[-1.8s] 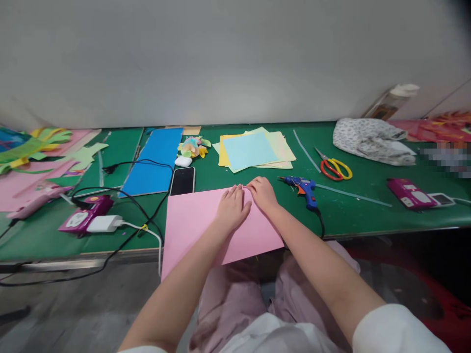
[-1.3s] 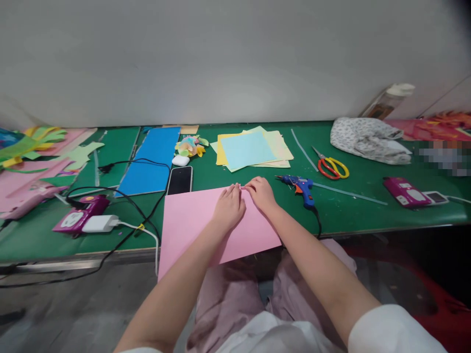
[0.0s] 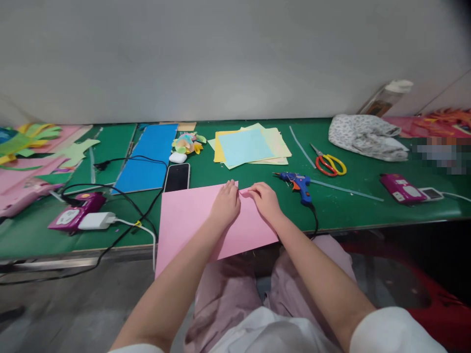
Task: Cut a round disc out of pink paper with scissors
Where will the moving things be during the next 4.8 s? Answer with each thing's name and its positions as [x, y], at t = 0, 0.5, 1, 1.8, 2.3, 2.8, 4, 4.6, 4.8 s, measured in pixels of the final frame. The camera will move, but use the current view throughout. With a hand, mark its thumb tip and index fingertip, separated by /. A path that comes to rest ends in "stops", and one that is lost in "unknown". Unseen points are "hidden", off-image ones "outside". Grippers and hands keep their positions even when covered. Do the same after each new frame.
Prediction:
large pink paper sheet: [208, 220] [208, 220] [207, 218] [205, 226] [233, 221] [231, 201] [232, 173] stops
left hand: [235, 194]/[239, 189] [236, 194]/[239, 189] [234, 194]/[239, 188] [235, 200]/[240, 197] [220, 245]/[228, 261] [217, 213]/[217, 225] [244, 190]/[248, 186] stops
right hand: [251, 190]/[247, 194] [251, 198]/[247, 203] [249, 204]/[246, 209] [253, 195]/[245, 195] [285, 207]/[273, 202] [288, 206]/[284, 208] [256, 189]/[251, 188] [253, 191]/[247, 188] [252, 191]/[246, 188]

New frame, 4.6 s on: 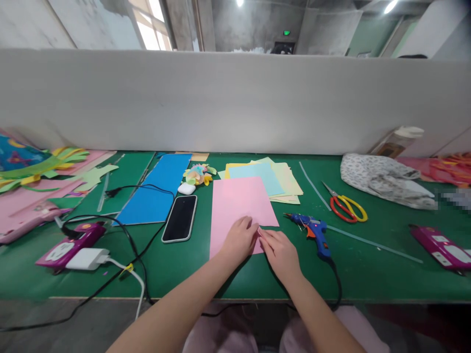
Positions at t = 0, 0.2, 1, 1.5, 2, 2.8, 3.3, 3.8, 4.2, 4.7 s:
left hand: [253, 232]/[258, 227] [253, 232]/[257, 226] [253, 231]/[256, 229] [251, 233]/[255, 227] [245, 229]/[253, 228] [246, 230]/[251, 231] [245, 240]/[250, 228] stops
right hand: [263, 237]/[256, 231] [263, 237]/[255, 231] [279, 230]/[276, 222] [270, 229]/[270, 214] [253, 229]/[251, 212] [279, 242]/[272, 244] [279, 232]/[281, 245] [279, 237]/[279, 247] [277, 242]/[278, 252] [269, 252]/[269, 261]

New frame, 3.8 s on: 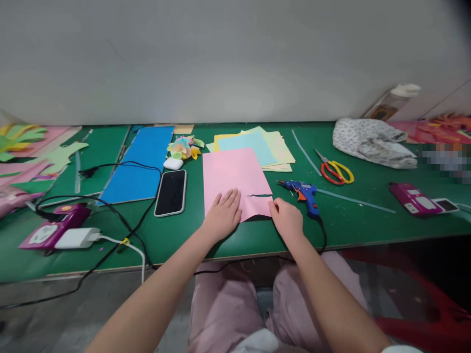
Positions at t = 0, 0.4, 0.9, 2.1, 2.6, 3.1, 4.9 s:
small pink paper piece: hidden [256, 207] [254, 209] [260, 213] [265, 213] [271, 213] [239, 163]
left hand: [238, 208]/[241, 194] [239, 208]/[242, 194] [239, 208]/[242, 194] [240, 208]/[242, 194] [243, 212]/[242, 194] [221, 214]/[226, 211] [236, 164]/[236, 164]
right hand: [271, 203]/[271, 212] [269, 207]/[270, 215] [262, 216]/[262, 224] [276, 217]/[278, 227] unknown

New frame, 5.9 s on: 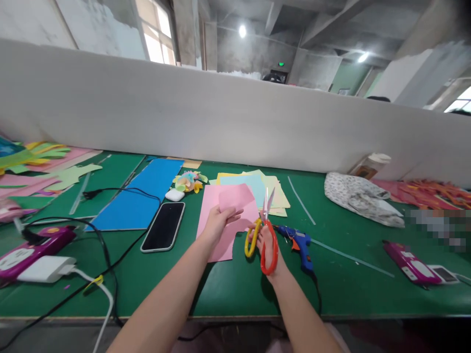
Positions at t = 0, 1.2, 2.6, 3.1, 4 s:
small pink paper piece: [236, 197] [272, 192] [270, 189] [270, 196] [265, 192]
red and yellow scissors: [263, 230] [276, 230] [277, 233] stops
left hand: [240, 207]/[238, 207] [277, 203]/[277, 201] [275, 200]/[269, 202] [274, 208]/[270, 211] [263, 203]/[260, 202]
right hand: [263, 226]/[255, 221] [271, 230]/[274, 213] [268, 228]/[269, 216] [266, 230]/[270, 216] [279, 232]/[271, 218]

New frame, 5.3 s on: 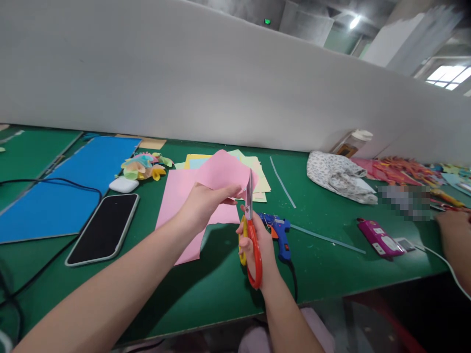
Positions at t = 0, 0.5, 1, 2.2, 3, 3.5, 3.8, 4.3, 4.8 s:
small pink paper piece: [225, 174] [230, 177] [228, 176] [233, 177] [234, 171] [237, 182] [237, 182] [236, 177] [233, 174]
left hand: [244, 186]/[238, 186] [242, 195]/[235, 199] [240, 195]/[235, 189] [239, 198]/[232, 192] [232, 191]/[233, 168] [235, 201]/[237, 185] [234, 202]/[236, 188] [230, 195]/[229, 169] [222, 186]/[225, 170]
right hand: [242, 237]/[240, 207] [247, 240]/[240, 208] stops

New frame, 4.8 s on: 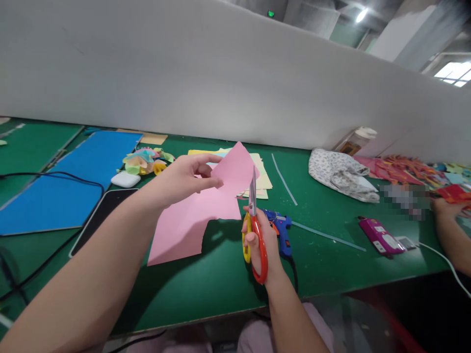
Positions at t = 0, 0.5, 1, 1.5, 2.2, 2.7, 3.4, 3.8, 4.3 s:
small pink paper piece: [235, 170] [245, 168] [238, 169] [244, 176] [244, 177] [241, 172] [238, 170] [243, 178] [243, 177]
left hand: [224, 181]/[227, 165] [252, 182]/[243, 160] [248, 183]/[242, 182] [249, 192]/[243, 194] [251, 193]/[248, 191] [242, 186]/[238, 178] [245, 182]/[237, 167] [247, 191]/[243, 182] [246, 190]/[243, 174]

